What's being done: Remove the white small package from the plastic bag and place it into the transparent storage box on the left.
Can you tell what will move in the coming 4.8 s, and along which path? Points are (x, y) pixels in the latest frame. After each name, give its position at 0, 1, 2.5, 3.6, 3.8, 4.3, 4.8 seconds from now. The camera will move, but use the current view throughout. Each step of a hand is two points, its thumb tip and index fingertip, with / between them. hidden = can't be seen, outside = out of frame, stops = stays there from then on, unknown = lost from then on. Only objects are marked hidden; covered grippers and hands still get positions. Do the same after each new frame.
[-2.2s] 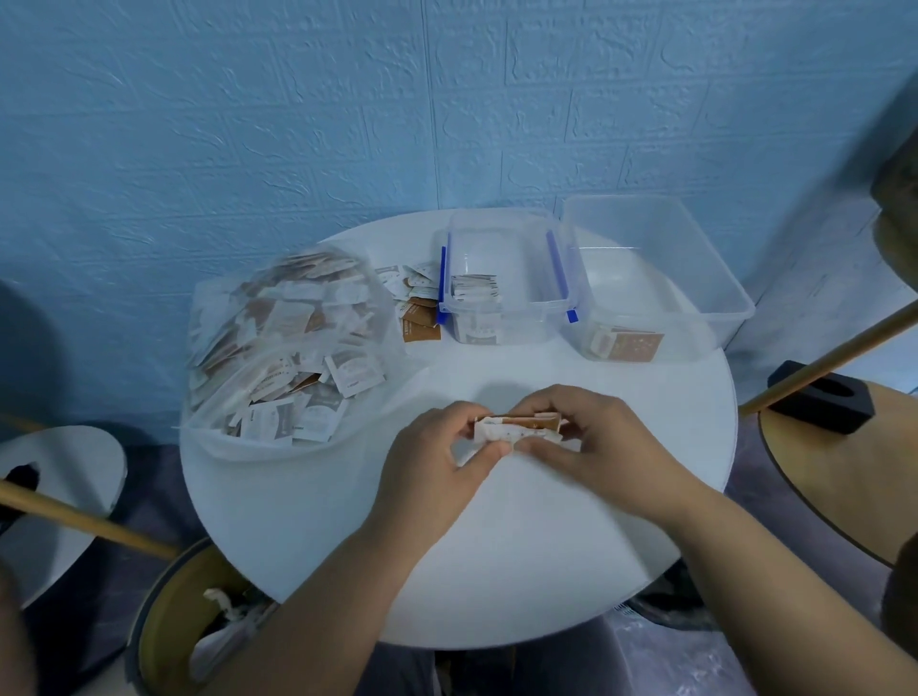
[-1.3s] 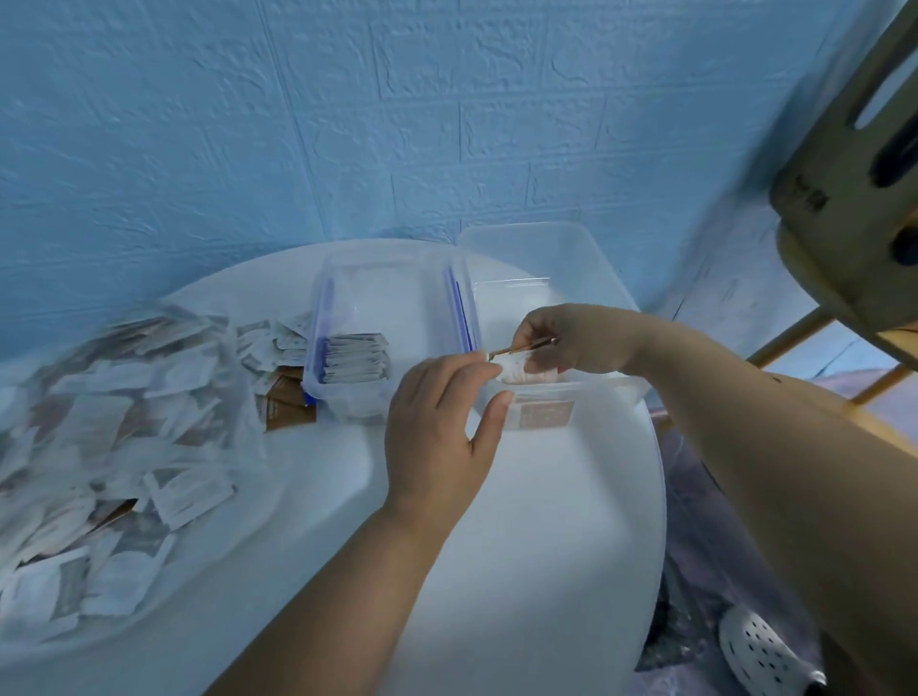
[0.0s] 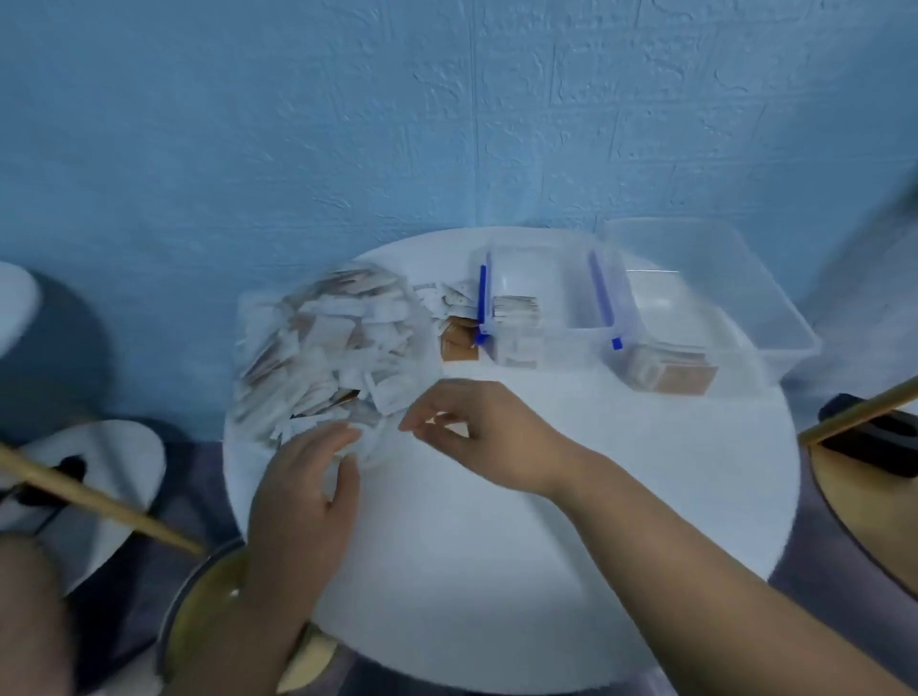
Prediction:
stack of small white packets: hidden (349, 437) (292, 420) (523, 454) stops
left hand: (350, 448)/(353, 427) (345, 442)/(327, 395) (290, 420)/(280, 407) (514, 460)/(511, 427) (515, 464)/(509, 423) (514, 460)/(502, 429) (507, 455)/(499, 430)
right hand: (418, 425)/(403, 427) (369, 447)/(377, 384) (359, 459)/(364, 390) (530, 454)/(528, 416) (519, 463)/(513, 430) (527, 470)/(518, 451) (519, 464)/(508, 450)

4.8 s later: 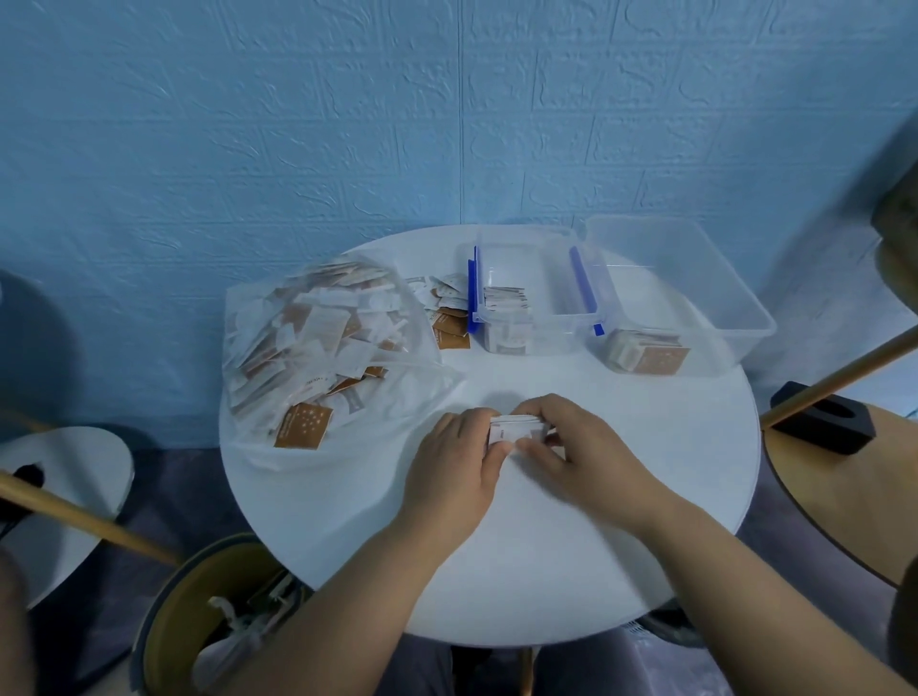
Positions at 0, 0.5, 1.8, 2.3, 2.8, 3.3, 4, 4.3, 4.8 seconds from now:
stack of small white packets: (518, 429) (521, 245) (504, 289) stops
stack of brown and white sachets: (303, 426) (303, 426) (303, 426) (303, 426) (303, 426) (339, 416) (313, 418) (276, 401) (290, 399)
left hand: (507, 430)/(497, 408) (524, 321)/(481, 271) (528, 328)/(486, 282) (475, 316)/(469, 294) (318, 442)/(313, 402) (336, 420)/(334, 375) (348, 428)/(319, 403) (267, 375)/(274, 386) (301, 389)/(279, 370)
right hand: (518, 437)/(508, 424) (527, 251)/(526, 237) (495, 287)/(495, 284) (486, 251)/(479, 248) (383, 406)/(365, 402) (382, 380)/(356, 359) (371, 389)/(339, 374) (370, 377)/(349, 374) (368, 440)/(348, 391)

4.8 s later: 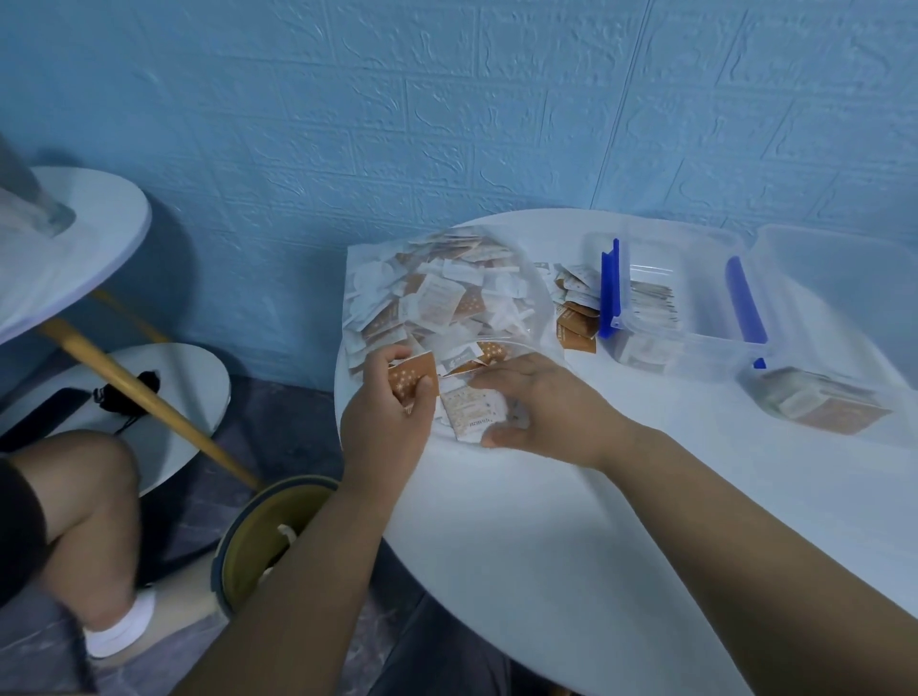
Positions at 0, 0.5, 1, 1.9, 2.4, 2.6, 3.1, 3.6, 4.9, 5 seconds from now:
stack of brown and white sachets: (412, 376) (425, 371) (435, 338) (451, 334) (483, 341) (590, 428) (659, 496) (642, 490) (648, 495) (654, 493)
left hand: (425, 369)/(405, 344) (423, 364)/(424, 356) (438, 346)/(422, 332) (449, 340)/(439, 325) (478, 347)/(484, 345) (564, 389)/(586, 396) (663, 500)/(661, 465) (631, 485)/(643, 460) (636, 495)/(640, 450) (643, 496)/(641, 464)
right hand: (481, 434)/(465, 376) (521, 374)/(509, 384) (526, 352)/(519, 369) (487, 343)/(503, 333) (582, 388)/(591, 368) (626, 411)/(637, 388) (667, 451)/(659, 437) (635, 506)/(643, 461) (644, 499)/(646, 462) (641, 497)/(654, 449)

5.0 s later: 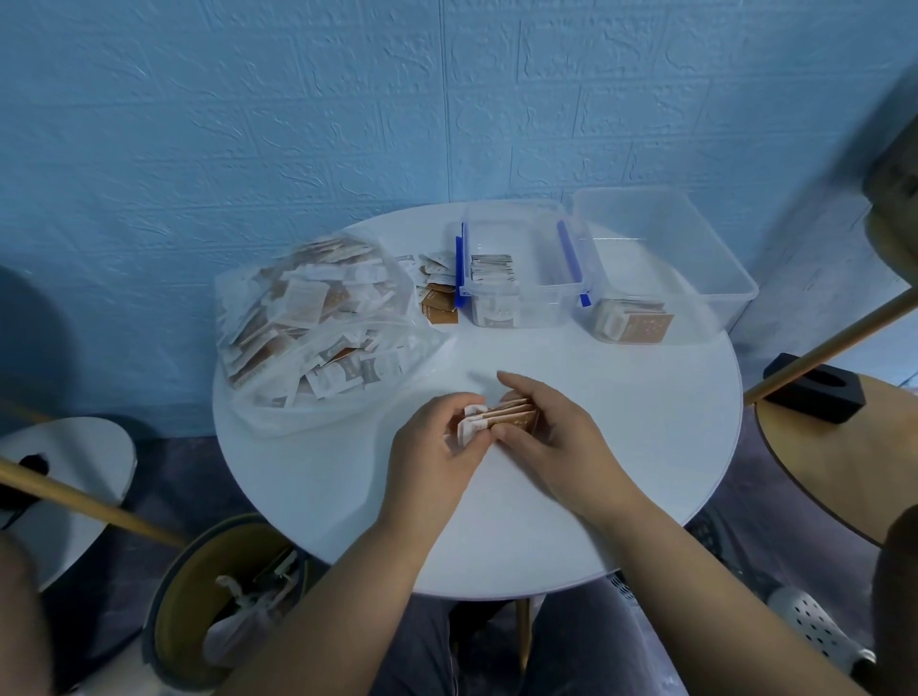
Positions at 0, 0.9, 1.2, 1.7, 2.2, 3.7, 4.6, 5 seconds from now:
stack of brown and white sachets: (496, 419) (502, 418) (509, 421) (620, 307) (632, 273) (635, 298) stops
left hand: (496, 427)/(488, 401) (497, 432)/(503, 409) (495, 429)/(502, 405) (601, 313)/(599, 295) (629, 287)/(609, 276) (359, 388)/(348, 375) (360, 384)/(337, 343) (325, 363)/(329, 358)
right hand: (491, 427)/(491, 383) (502, 430)/(500, 414) (504, 430)/(492, 394) (610, 319)/(604, 300) (628, 279)/(622, 270) (405, 367)/(389, 367) (379, 394)/(368, 344) (389, 360)/(386, 357)

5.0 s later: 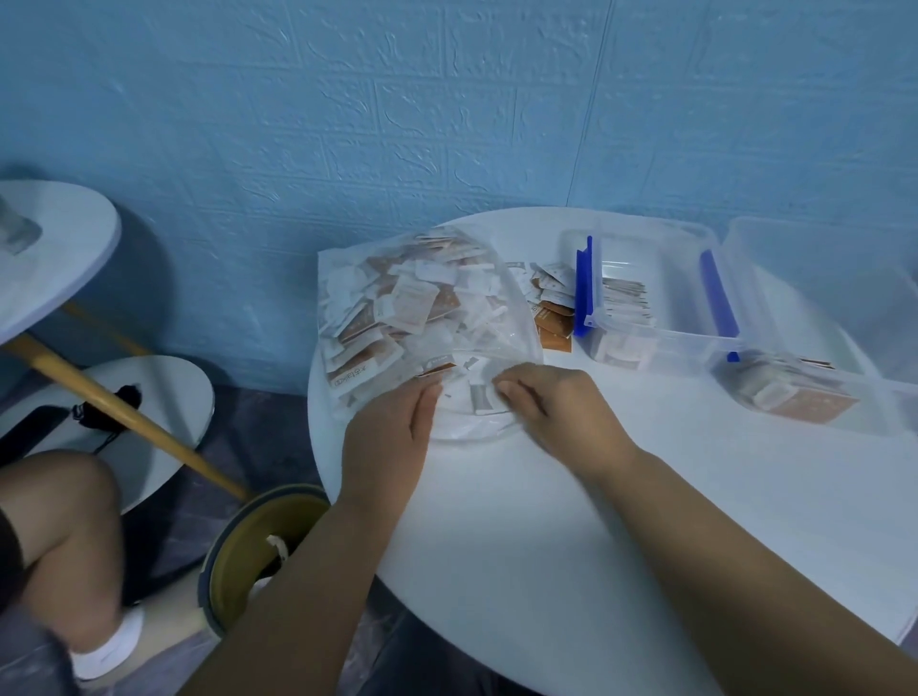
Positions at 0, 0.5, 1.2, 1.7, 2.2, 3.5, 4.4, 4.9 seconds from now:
stack of small white packets: (456, 387) (418, 371) (456, 379) (400, 297) (393, 331) (349, 348) (464, 365) (599, 450)
clear plastic bag of sachets: (425, 327) (425, 327) (425, 327) (422, 302) (419, 312) (426, 318) (424, 328) (424, 328)
left hand: (432, 381)/(432, 371) (411, 373)/(414, 368) (462, 380)/(462, 371) (394, 303)/(387, 281) (386, 340)/(376, 322) (346, 352)/(332, 342) (458, 372)/(447, 344) (621, 470)/(600, 425)
right hand: (497, 387)/(492, 381) (488, 402)/(475, 385) (470, 365)/(477, 367) (484, 332)/(454, 306) (453, 382)/(443, 347) (398, 376)/(431, 393) (537, 395)/(557, 395) (613, 463)/(624, 451)

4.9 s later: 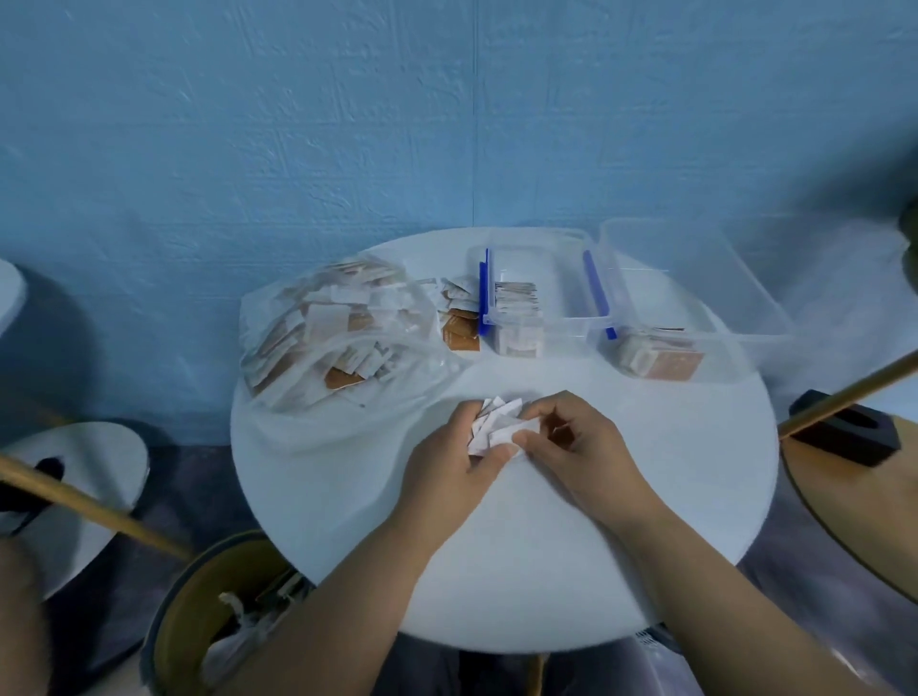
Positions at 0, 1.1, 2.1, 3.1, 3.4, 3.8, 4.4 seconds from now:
stack of small white packets: (499, 426) (495, 434) (521, 365) (513, 270) (514, 274) (516, 278) (507, 259)
left hand: (519, 441)/(501, 407) (495, 438)/(475, 381) (514, 373)/(502, 352) (539, 316)/(497, 281) (539, 316)/(497, 279) (542, 313)/(500, 278) (350, 393)/(355, 401)
right hand: (514, 436)/(519, 423) (501, 441)/(490, 402) (521, 377)/(507, 349) (510, 273)/(511, 267) (507, 273)/(507, 272) (508, 272)/(504, 271) (407, 351)/(399, 354)

